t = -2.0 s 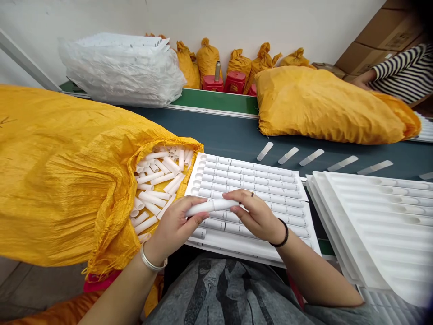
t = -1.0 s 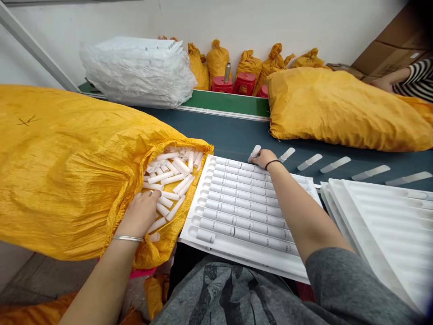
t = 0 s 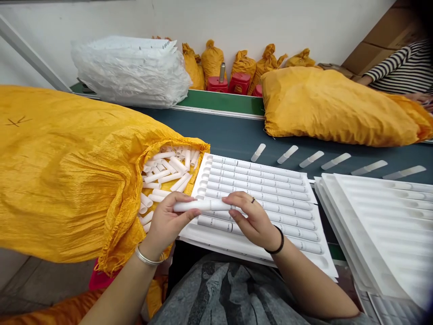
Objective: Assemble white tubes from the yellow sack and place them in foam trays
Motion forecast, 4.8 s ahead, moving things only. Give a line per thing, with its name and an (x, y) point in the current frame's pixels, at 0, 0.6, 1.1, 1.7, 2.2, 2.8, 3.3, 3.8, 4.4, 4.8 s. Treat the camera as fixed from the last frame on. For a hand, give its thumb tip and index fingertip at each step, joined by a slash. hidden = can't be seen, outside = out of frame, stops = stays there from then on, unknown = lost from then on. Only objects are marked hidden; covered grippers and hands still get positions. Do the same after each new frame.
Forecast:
white plastic tube: (192, 207) (203, 211) (196, 206) (240, 148) stops
white plastic tube: hidden hidden hidden (168, 189) (180, 190) (177, 197) (176, 198) (204, 163) (229, 148) (229, 148)
white plastic tube: hidden hidden hidden hidden hidden hidden hidden hidden (166, 192) (187, 194)
short white tube cap: hidden hidden hidden (206, 220) (212, 205) (217, 196) (214, 198) hidden hidden hidden
short white tube cap: hidden hidden hidden hidden hidden (220, 225) (220, 225) (220, 225) (217, 223) (224, 208)
left hand: (199, 210)/(191, 202) (202, 220)/(205, 210) (199, 216)/(198, 196) (171, 196)/(173, 191) (187, 198)/(178, 184) (184, 200)/(184, 199) (193, 211)/(193, 201) (167, 204)/(166, 186) (173, 198)/(173, 188) (187, 196)/(181, 188)
right hand: (232, 213)/(223, 202) (229, 203)/(221, 204) (215, 204)/(210, 195) (237, 162)/(240, 161) (215, 213)/(214, 203) (227, 201)/(216, 191) (218, 201)/(212, 192) (216, 170)/(217, 165) (226, 210)/(229, 213) (230, 217)/(228, 208)

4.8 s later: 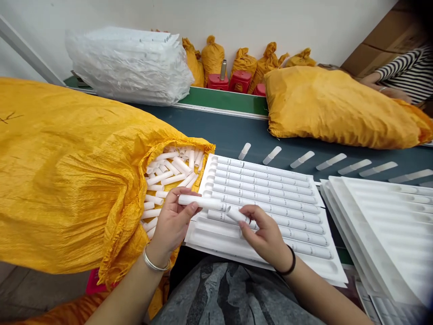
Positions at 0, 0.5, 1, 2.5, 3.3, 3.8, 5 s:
white plastic tube: (200, 202) (206, 214) (203, 211) (270, 151) stops
white plastic tube: hidden hidden hidden (179, 189) (190, 200) (193, 208) (202, 177)
short white tube cap: (237, 215) (228, 208) (223, 204) hidden hidden hidden hidden
short white tube cap: hidden hidden hidden (216, 214) (224, 194) (217, 202) hidden
left hand: (198, 203)/(190, 194) (209, 220)/(206, 211) (205, 220)/(204, 209) (182, 194)/(183, 186) (192, 206)/(182, 199) (202, 216)/(199, 207) (185, 210)/(183, 190)
right hand: (241, 223)/(239, 214) (235, 212)/(227, 200) (229, 203)/(221, 200) (223, 201)/(226, 204) (233, 201)/(224, 190) (225, 204)/(216, 195) (221, 175)/(217, 171)

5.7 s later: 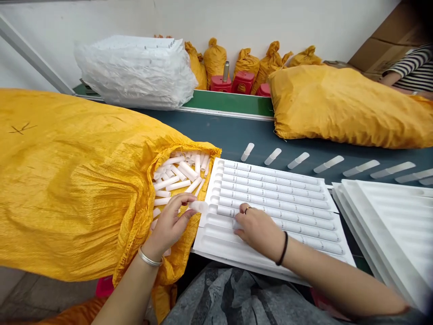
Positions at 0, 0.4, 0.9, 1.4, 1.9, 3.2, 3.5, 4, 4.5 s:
white plastic tube: (197, 207) (202, 211) (214, 218) (218, 222) (207, 215) (270, 159) stops
white plastic tube: hidden hidden hidden hidden hidden (186, 199) (207, 214) (207, 215) (231, 145)
short white tube cap: (238, 225) (238, 222) (242, 211) (234, 217) (220, 212) hidden hidden hidden hidden
short white tube cap: hidden hidden hidden hidden hidden (223, 190) (226, 200) (225, 205) hidden
left hand: (192, 209)/(194, 200) (206, 216)/(191, 192) (209, 218)/(208, 211) (215, 230)/(218, 217) (213, 221)/(208, 197) (191, 199)/(177, 185) (209, 211)/(203, 203) (211, 219)/(207, 207) (177, 186)/(182, 183)
right hand: (238, 221)/(240, 221) (238, 224)/(235, 215) (248, 218)/(237, 208) (236, 216)/(228, 212) (224, 213)/(219, 205) (229, 194)/(220, 185) (235, 204)/(222, 194) (227, 211)/(217, 203) (228, 150)/(230, 147)

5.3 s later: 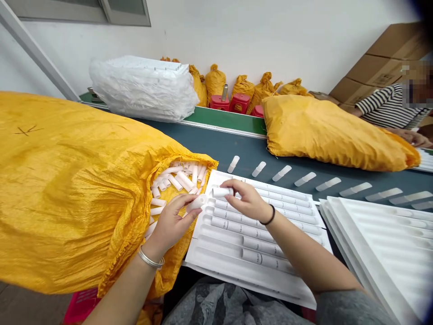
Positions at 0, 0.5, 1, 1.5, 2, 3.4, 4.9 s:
white plastic tube: (196, 203) (205, 213) (207, 210) (204, 214) (200, 202) (258, 174) (258, 174)
short white tube cap: (222, 192) (223, 208) (220, 207) (217, 210) hidden hidden hidden
left hand: (200, 210)/(199, 198) (205, 220)/(209, 205) (202, 218)/(207, 203) (203, 221)/(208, 204) (192, 216)/(192, 193) (199, 226)/(205, 206) (166, 208)/(166, 207)
right hand: (226, 194)/(221, 186) (228, 211)/(219, 201) (225, 208)/(216, 201) (221, 210)/(213, 207) (215, 198)/(215, 193) (222, 218)/(214, 207) (227, 166)/(228, 163)

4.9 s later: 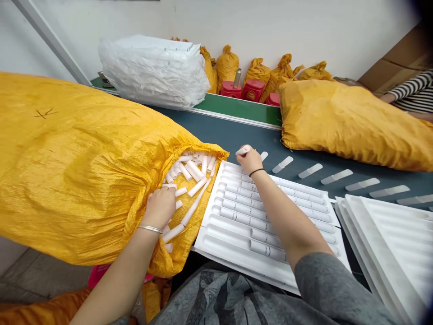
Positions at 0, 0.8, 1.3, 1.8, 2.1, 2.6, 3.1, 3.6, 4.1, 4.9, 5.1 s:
white plastic tube: (244, 151) (263, 160) stops
white plastic tube: (169, 187) (199, 194) (205, 201) hidden (224, 220) hidden (244, 152) (251, 159) stops
white plastic tube: hidden hidden hidden hidden hidden hidden hidden (186, 192) (182, 209) hidden hidden
short white tube cap: hidden (234, 188) (232, 189) (227, 204) (226, 203) (222, 212) hidden hidden hidden hidden hidden
short white tube cap: hidden hidden hidden hidden hidden hidden (231, 196) (230, 196) (229, 195) (224, 204) (224, 206)
left hand: (176, 195)/(176, 194) (201, 198)/(189, 180) (198, 199)/(186, 196) (212, 213)/(208, 207) (209, 217)/(206, 208) (212, 222)/(206, 210) (166, 187)/(170, 185) (193, 196)/(192, 187) (187, 196)/(178, 191) (203, 218)/(204, 207) (204, 222)/(208, 211)
right hand: (238, 157)/(240, 154) (239, 185)/(237, 183) (234, 194)/(231, 187) (237, 207)/(226, 199) (233, 204)/(225, 199) (223, 221)/(214, 208) (241, 158)/(243, 156) (235, 198)/(234, 199) (233, 198)/(236, 198) (228, 207)/(220, 199) (227, 203)/(222, 207)

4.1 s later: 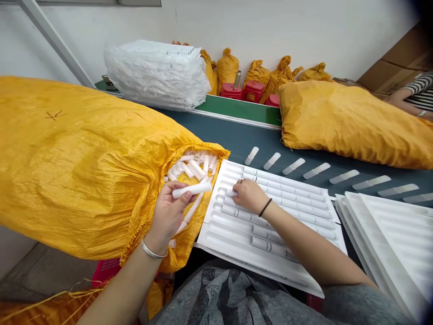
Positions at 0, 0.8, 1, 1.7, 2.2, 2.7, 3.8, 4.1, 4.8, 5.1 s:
white plastic tube: (191, 190) hidden hidden hidden (246, 151) (266, 155) stops
white plastic tube: hidden hidden hidden hidden (180, 201) (202, 195) (216, 207) (215, 210) (244, 154) (249, 155)
short white tube cap: (231, 193) (226, 200) (226, 203) (221, 201) hidden hidden hidden hidden hidden hidden
short white tube cap: hidden hidden hidden hidden (230, 202) (229, 202) (226, 205) (225, 209) hidden hidden
left hand: (190, 191)/(181, 188) (206, 213)/(206, 203) (206, 216)/(210, 205) (213, 211)/(210, 199) (173, 205)/(175, 207) (201, 200)/(202, 191) (215, 213)/(219, 203) (217, 216)/(217, 192) (158, 202)/(159, 199) (179, 196)/(180, 194)
right hand: (235, 196)/(237, 195) (230, 202)/(222, 195) (229, 198)/(224, 202) (225, 205)/(218, 194) (242, 159)/(245, 159) (236, 204)/(235, 205) (232, 208)/(223, 199) (226, 213)/(217, 204) (240, 159)/(247, 157) (232, 211)/(235, 210)

